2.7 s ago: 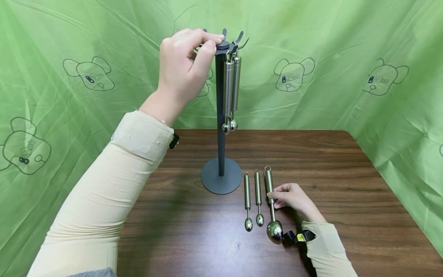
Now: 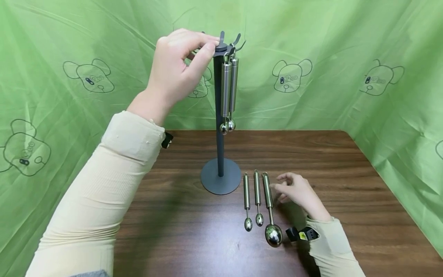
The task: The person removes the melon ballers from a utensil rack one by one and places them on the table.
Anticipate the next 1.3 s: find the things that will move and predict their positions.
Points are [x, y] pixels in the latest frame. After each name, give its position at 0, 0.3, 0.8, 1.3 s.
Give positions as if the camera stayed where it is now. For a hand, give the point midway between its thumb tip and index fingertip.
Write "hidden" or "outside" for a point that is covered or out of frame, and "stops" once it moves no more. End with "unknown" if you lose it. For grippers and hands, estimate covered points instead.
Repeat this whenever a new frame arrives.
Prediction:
right hand: [273, 184] [271, 164] [267, 140] [256, 116]

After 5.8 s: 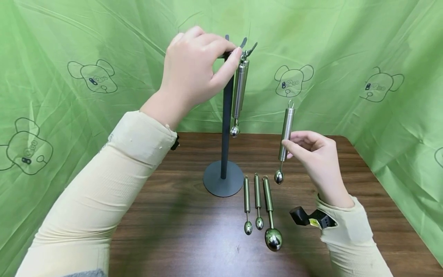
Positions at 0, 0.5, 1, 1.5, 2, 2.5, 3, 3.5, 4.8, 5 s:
small oval steel melon baller: [285, 142] [288, 159] [290, 168] [290, 170] [289, 173] [286, 183] [283, 189] [283, 192] [282, 197] [282, 197]
left hand: [236, 49] [237, 49] [233, 49] [230, 47] [226, 45] stops
right hand: [284, 141] [288, 157] [289, 165] [289, 167] [289, 169] [286, 179] [282, 187] [282, 190] [282, 196] [281, 195]

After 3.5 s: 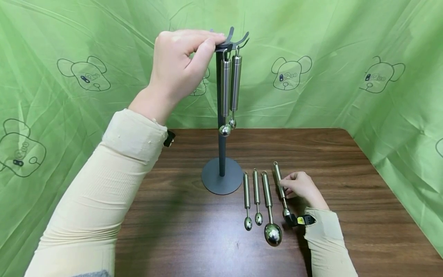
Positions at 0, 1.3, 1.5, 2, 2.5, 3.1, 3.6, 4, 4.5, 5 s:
right hand: [281, 186] [280, 191] [280, 191] [279, 190] [280, 188] [279, 170] [266, 149] [250, 129] [230, 106] [220, 101]

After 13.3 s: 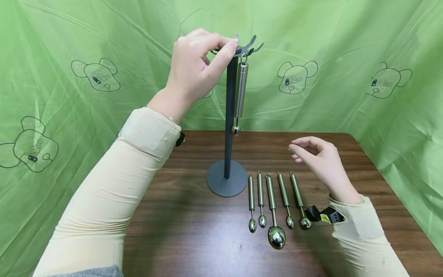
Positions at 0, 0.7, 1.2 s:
right hand: [292, 145] [276, 128] [260, 120]

